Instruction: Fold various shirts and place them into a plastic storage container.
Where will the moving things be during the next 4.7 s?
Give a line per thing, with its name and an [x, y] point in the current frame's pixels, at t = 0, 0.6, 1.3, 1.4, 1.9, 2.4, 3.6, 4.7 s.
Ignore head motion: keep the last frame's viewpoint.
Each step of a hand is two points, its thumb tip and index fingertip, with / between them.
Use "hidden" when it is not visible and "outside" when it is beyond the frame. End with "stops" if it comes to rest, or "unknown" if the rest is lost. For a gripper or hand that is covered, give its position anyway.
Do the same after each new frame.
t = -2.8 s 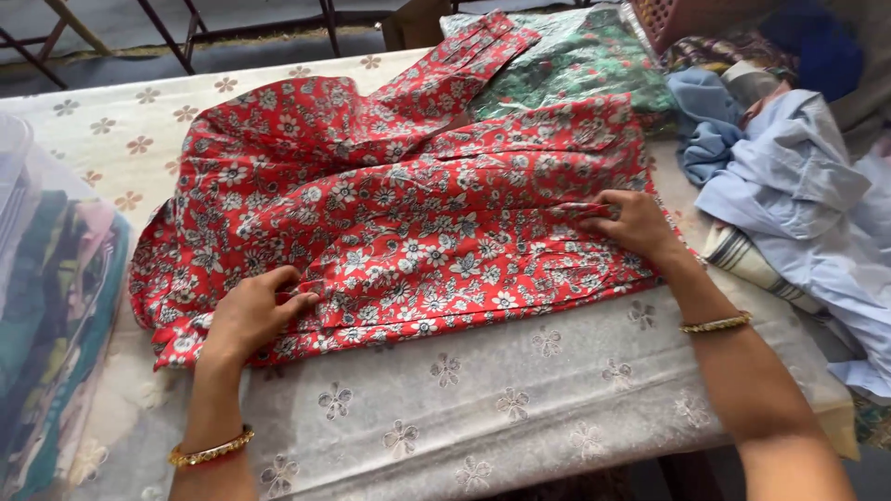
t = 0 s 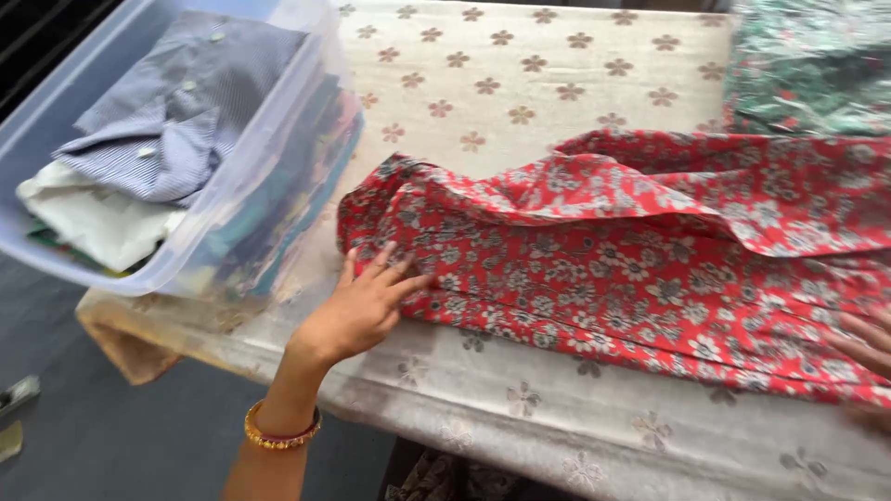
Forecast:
red floral shirt: [613, 264] [594, 263] [589, 260] [587, 258] [576, 253] [569, 243] [586, 264] [597, 269]
left hand: [404, 305]/[433, 272] [463, 279]/[461, 234] [478, 172]/[452, 112] [498, 186]/[488, 122] [500, 161]/[483, 118] [446, 122]/[418, 77] [389, 155]/[398, 147] [423, 199]/[414, 191]
right hand: [787, 381]/[764, 308] [754, 314]/[757, 262] [764, 315]/[770, 269] [763, 314]/[771, 269] [792, 189]/[847, 132] [766, 208]/[761, 180] outside/[885, 240] [748, 266]/[744, 238]

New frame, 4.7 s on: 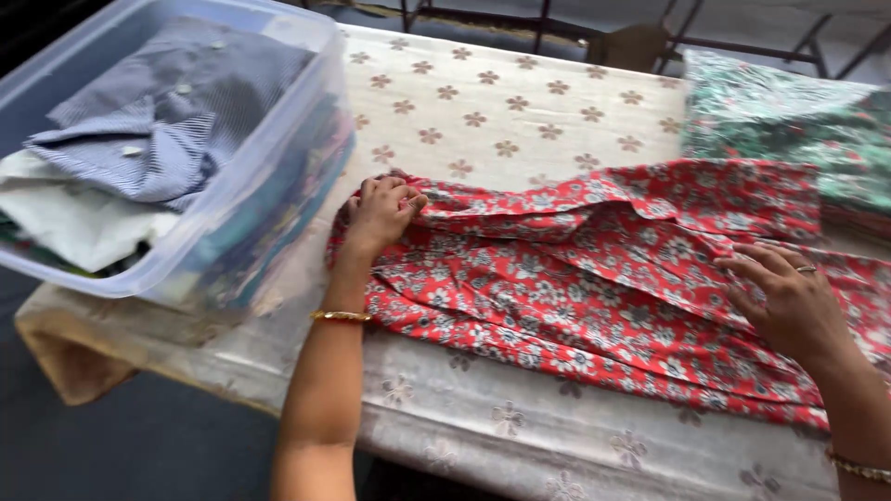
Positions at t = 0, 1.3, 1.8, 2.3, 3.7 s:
red floral shirt: [592, 285] [585, 301] [594, 297] [613, 303] [556, 282]
left hand: [427, 209]/[418, 201] [454, 246]/[448, 203] [448, 254]/[446, 203] [432, 232]/[434, 230] [497, 245]/[485, 198]
right hand: [730, 289]/[726, 263] [774, 239]/[791, 222] outside unknown

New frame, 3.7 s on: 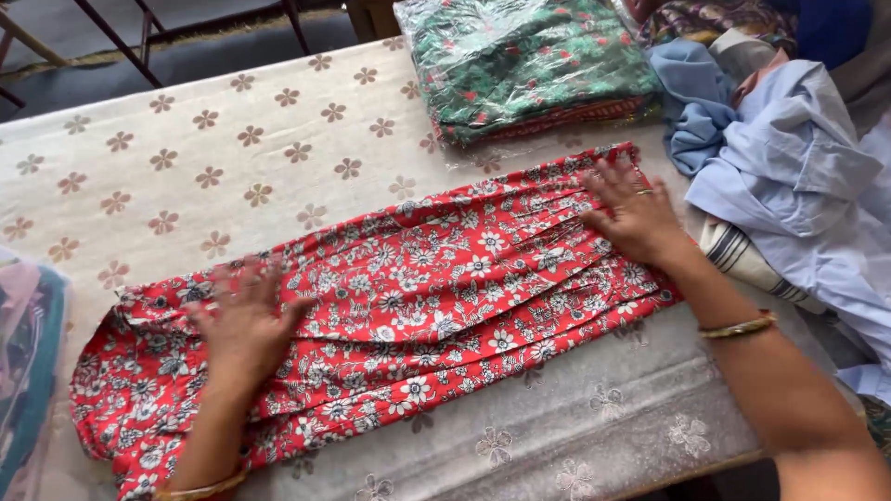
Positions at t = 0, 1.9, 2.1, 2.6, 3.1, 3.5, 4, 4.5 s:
red floral shirt: [397, 306] [465, 290] [421, 290] [376, 318] [381, 326] [359, 320] [346, 303] [319, 321]
left hand: [315, 303]/[282, 257] [255, 281]/[227, 260] [270, 271]/[236, 233] [568, 224]/[564, 194] [538, 204]/[552, 179] [470, 217]/[484, 192] [327, 255]/[339, 220] [71, 382]/[133, 328]
right hand: [578, 221]/[579, 176] [629, 215]/[636, 150] [635, 226]/[658, 159] [594, 236]/[623, 160] [586, 223]/[591, 147] [464, 250]/[449, 173] [297, 293]/[280, 234] [153, 410]/[143, 344]

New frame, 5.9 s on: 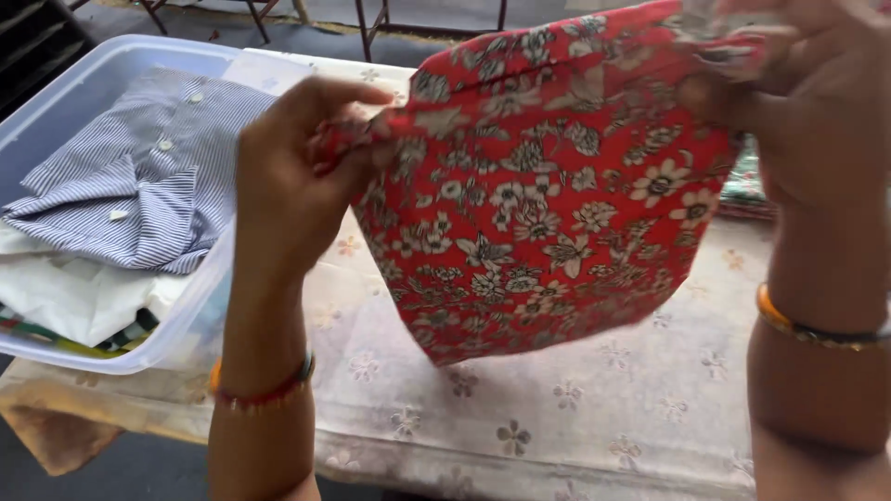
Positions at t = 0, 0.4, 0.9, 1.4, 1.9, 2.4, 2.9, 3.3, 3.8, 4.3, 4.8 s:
red floral shirt: [536, 195] [570, 102] [554, 281] [544, 283] [546, 283] [537, 275] [542, 267] [549, 275] [531, 274] [534, 271] [536, 280]
left hand: [394, 146]/[385, 100] [478, 12]/outside [469, 323]/[484, 304] [459, 185]/[458, 177] [473, 192]/[467, 159] [518, 204]/[512, 173] [510, 274]/[510, 230] [486, 378]/[502, 334] [515, 330]/[520, 286] [473, 362]/[441, 306] [470, 352]/[470, 341]
right hand: [669, 91]/[689, 26] [720, 43]/[739, 15] [670, 359]/[659, 340] [602, 195]/[611, 180] [596, 187]/[598, 177] [540, 208]/[542, 173] [576, 263]/[574, 225] [629, 370]/[619, 326] [568, 346]/[563, 295] [622, 259]/[628, 219] [561, 191]/[594, 165]

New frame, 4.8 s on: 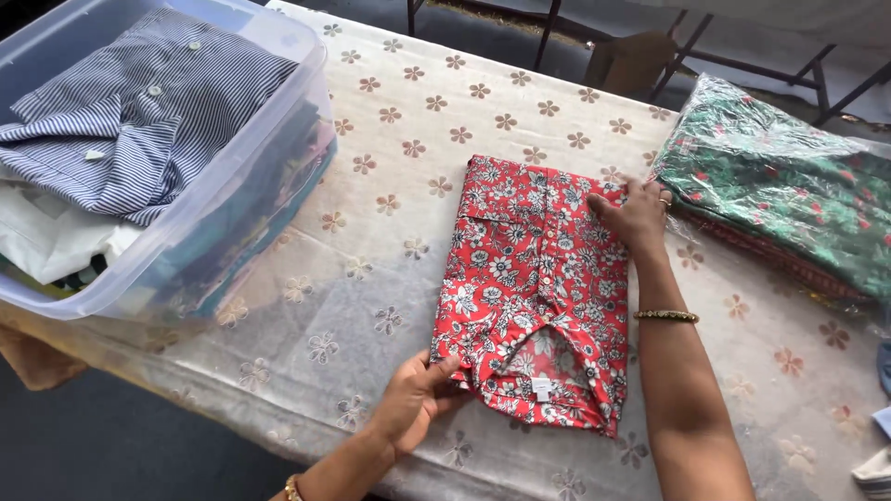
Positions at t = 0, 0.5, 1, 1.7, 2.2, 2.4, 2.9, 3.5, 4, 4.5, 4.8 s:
red floral shirt: [540, 289] [526, 278] [509, 251] [33, 92] [77, 160] [88, 156] [82, 154] [109, 156] [139, 159] [159, 169] [165, 176]
left hand: [454, 357]/[458, 343] [519, 378]/[521, 359] [440, 325]/[444, 299] outside outside outside outside [131, 237]/[90, 151] [157, 158]/[124, 56] [259, 102]/[208, 42] [262, 112]/[210, 52]
right hand: [586, 197]/[629, 174] [578, 179]/[598, 156] [579, 153]/[599, 128] outside [228, 40]/[236, 29] [227, 32]/[238, 5] [227, 23]/[206, 5] [188, 141]/[184, 60] [406, 185]/[396, 111] [450, 268]/[447, 211] [451, 269]/[447, 214]

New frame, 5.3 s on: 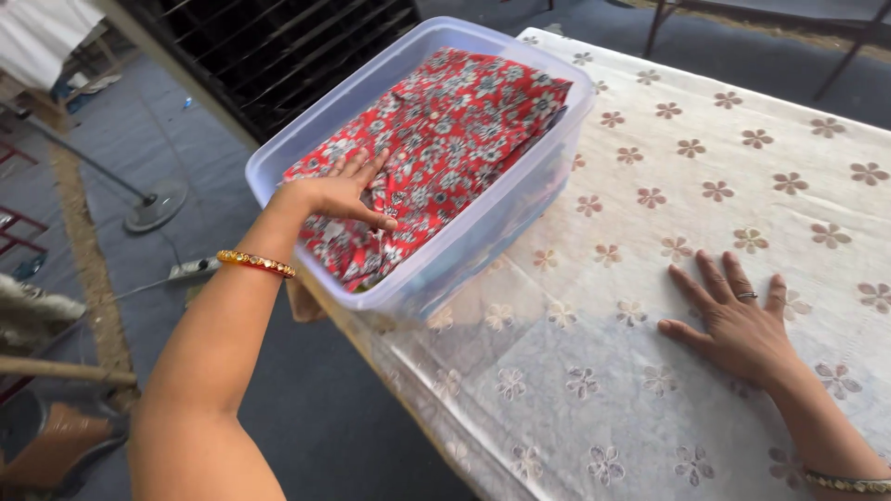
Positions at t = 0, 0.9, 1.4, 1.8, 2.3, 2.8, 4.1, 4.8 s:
red floral shirt: [425, 156] [586, 177] stops
left hand: [392, 233]/[383, 150] [828, 434]/[886, 372] [821, 400]/[850, 351] [827, 396]/[857, 347] [831, 389]/[863, 340] [797, 317]/[828, 286] [661, 320]/[703, 280] [582, 311]/[651, 275]
right hand: [662, 328]/[673, 265] outside/[876, 457] outside outside outside [665, 406]/[661, 367] outside outside

